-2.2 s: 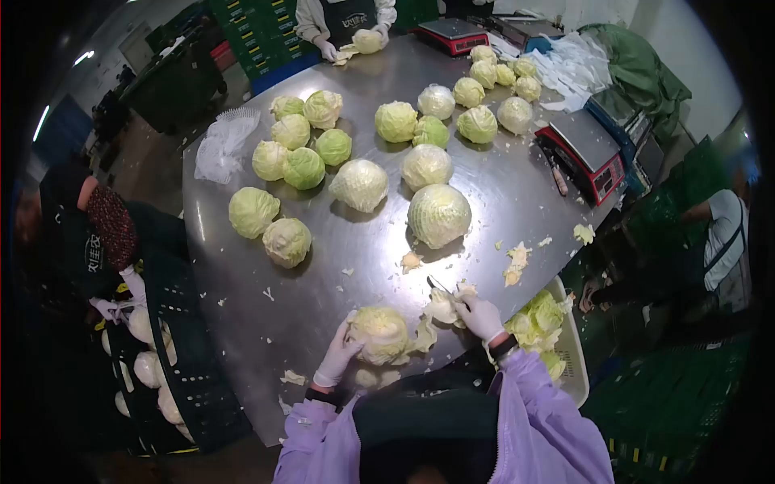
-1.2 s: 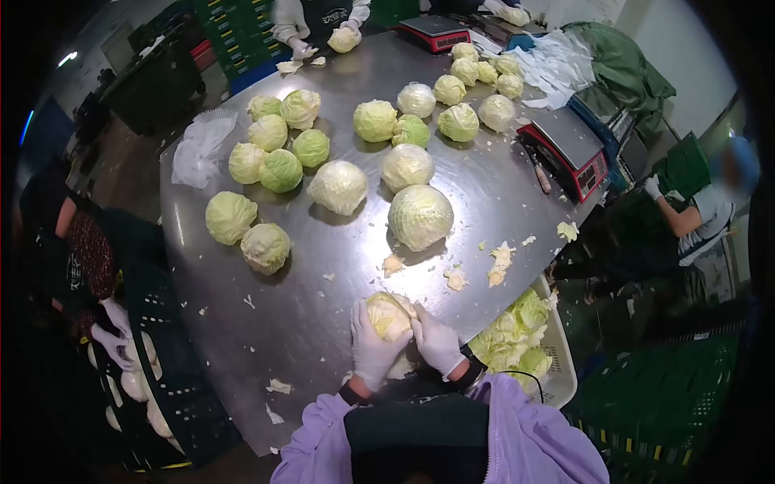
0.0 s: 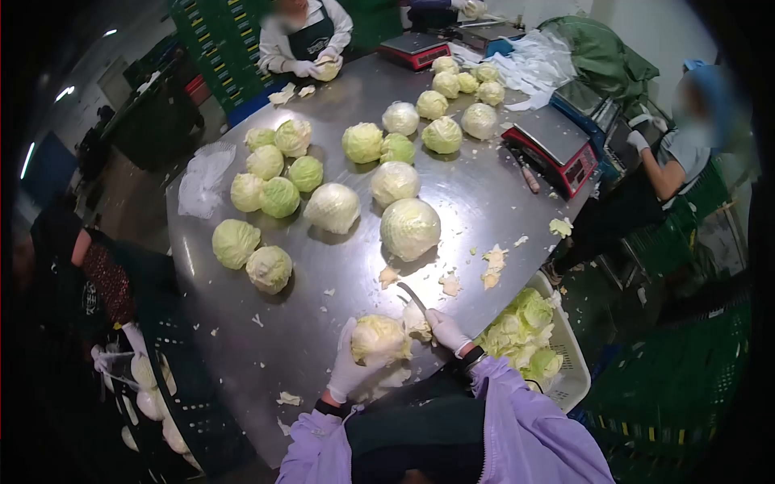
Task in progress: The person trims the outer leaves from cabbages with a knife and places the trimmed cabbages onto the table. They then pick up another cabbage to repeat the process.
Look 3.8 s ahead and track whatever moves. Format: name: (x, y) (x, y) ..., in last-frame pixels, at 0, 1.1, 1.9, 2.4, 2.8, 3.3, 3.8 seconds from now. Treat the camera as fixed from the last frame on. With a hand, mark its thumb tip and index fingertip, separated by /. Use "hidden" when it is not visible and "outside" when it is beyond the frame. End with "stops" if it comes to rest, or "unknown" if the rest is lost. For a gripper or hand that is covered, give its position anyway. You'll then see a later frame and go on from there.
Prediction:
pale green cabbage: (378, 340) (382, 338) (386, 337) (366, 334) (366, 337) (358, 344) (373, 353)
curved trimming knife: (417, 301) hidden (393, 298) (373, 307) (403, 291) (374, 322) hidden
left hand: (385, 362)/(353, 323) (390, 365)/(367, 323) (389, 337)/(373, 313) (359, 323)/(349, 312) (356, 326)/(346, 315) (348, 342)/(341, 324) (375, 364)/(364, 336)
right hand: (429, 310)/(426, 322) (396, 333)/(401, 321) (413, 324)/(406, 317) (380, 333)/(380, 312) (407, 316)/(404, 307) (377, 334)/(377, 323) (376, 338)/(378, 324)

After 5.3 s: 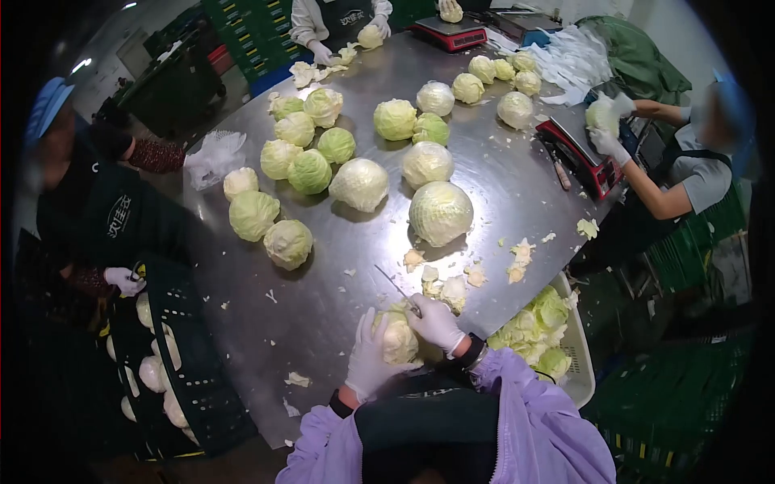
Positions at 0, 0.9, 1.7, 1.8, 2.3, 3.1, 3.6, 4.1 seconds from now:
pale green cabbage: (396, 338) (397, 335) (345, 314) (350, 308) (389, 323) (376, 333) (395, 341) (404, 320)
curved trimming knife: (400, 290) (413, 290) (459, 278) (464, 277) (410, 309) (455, 277) (431, 294) (442, 317)
loose cabbage leaves: hidden hidden (437, 322) (460, 312) (468, 292) stops
left hand: (413, 365)/(385, 315) (414, 362)/(385, 315) (365, 328)/(352, 303) (365, 322)/(358, 298) (350, 313)/(391, 302) (346, 320)/(389, 303) (363, 337)/(407, 305) (381, 306)/(398, 294)
right hand: (403, 315)/(411, 308) (404, 323)/(410, 316) (447, 308)/(451, 301) (465, 305)/(470, 293) (415, 329)/(416, 293) (451, 306)/(444, 298) (427, 316)/(421, 319) (429, 339)/(436, 317)

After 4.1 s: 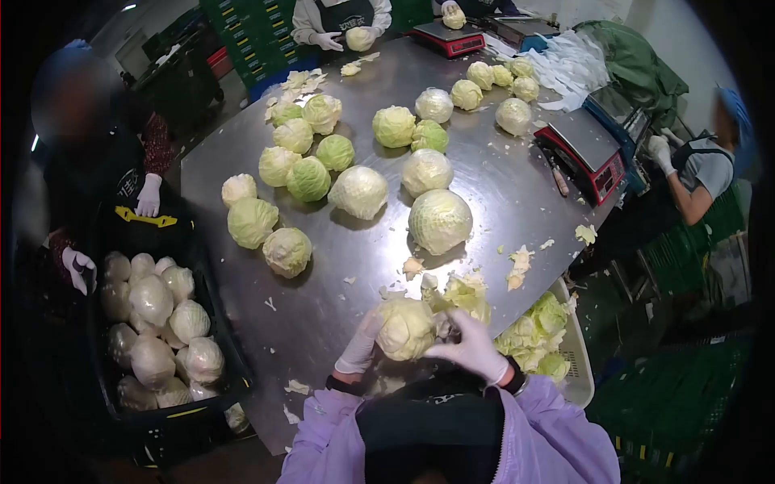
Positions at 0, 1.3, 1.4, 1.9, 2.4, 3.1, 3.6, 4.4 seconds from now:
pale green cabbage: (404, 329) (402, 339) (402, 338) (406, 339) (408, 330) (417, 339) (405, 340) (402, 320)
curved trimming knife: (443, 327) (466, 333) (446, 340) (490, 297) (447, 348) (437, 330) (494, 277) (449, 317)
left hand: (382, 316)/(399, 303) (403, 328)/(417, 312) (404, 328)/(419, 313) (398, 329)/(419, 317) (423, 362)/(426, 343) (427, 345)/(431, 322) (419, 342)/(424, 316) (355, 318)/(390, 304)
right hand: (430, 348)/(437, 326) (460, 340)/(461, 321) (452, 340)/(450, 327) (466, 330)/(475, 306) (440, 358)/(447, 341) (438, 358)/(440, 324) (469, 305)/(472, 299) (432, 346)/(447, 314)

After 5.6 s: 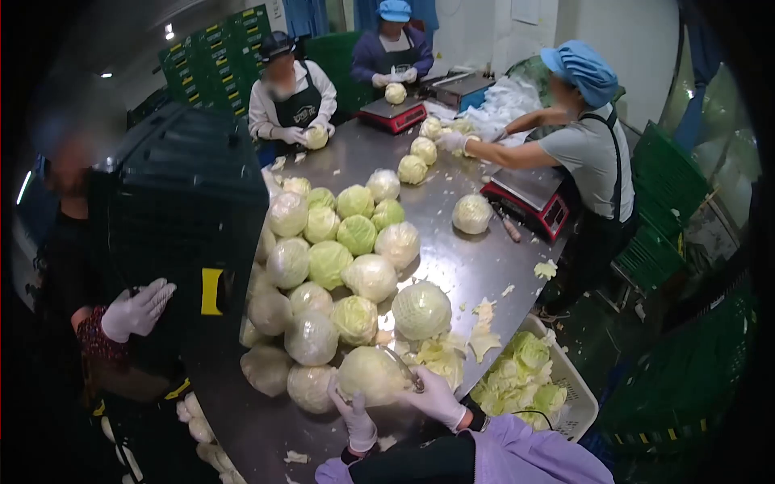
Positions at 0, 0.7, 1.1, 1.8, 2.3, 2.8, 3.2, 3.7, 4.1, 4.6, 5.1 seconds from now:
pale green cabbage: (372, 376) (362, 376) (358, 373) (356, 377) (362, 375) (395, 378) (446, 357) (475, 270) (430, 213) stops
curved trimming knife: (406, 369) (420, 359) (411, 358) (433, 348) (411, 376) (432, 369) (462, 406) (494, 320) (489, 275) (479, 326) (480, 324)
left hand: (358, 393)/(335, 376) (344, 389)/(343, 372) (348, 390)/(330, 374) (339, 389)/(340, 371) (338, 387)/(346, 370) (383, 392)/(372, 364) (399, 381)/(409, 371) (389, 396)/(374, 374) (399, 396)/(374, 365) (399, 397)/(380, 371) (401, 399)/(380, 374)
right hand: (396, 393)/(406, 373) (400, 387)/(406, 369) (393, 389)/(401, 381) (419, 374)/(425, 371) (396, 397)/(402, 399) (427, 386)/(413, 377) (475, 362)/(451, 368) (506, 276)/(481, 279) (480, 270)/(475, 275) (468, 333)/(467, 340) (470, 333)/(468, 339)

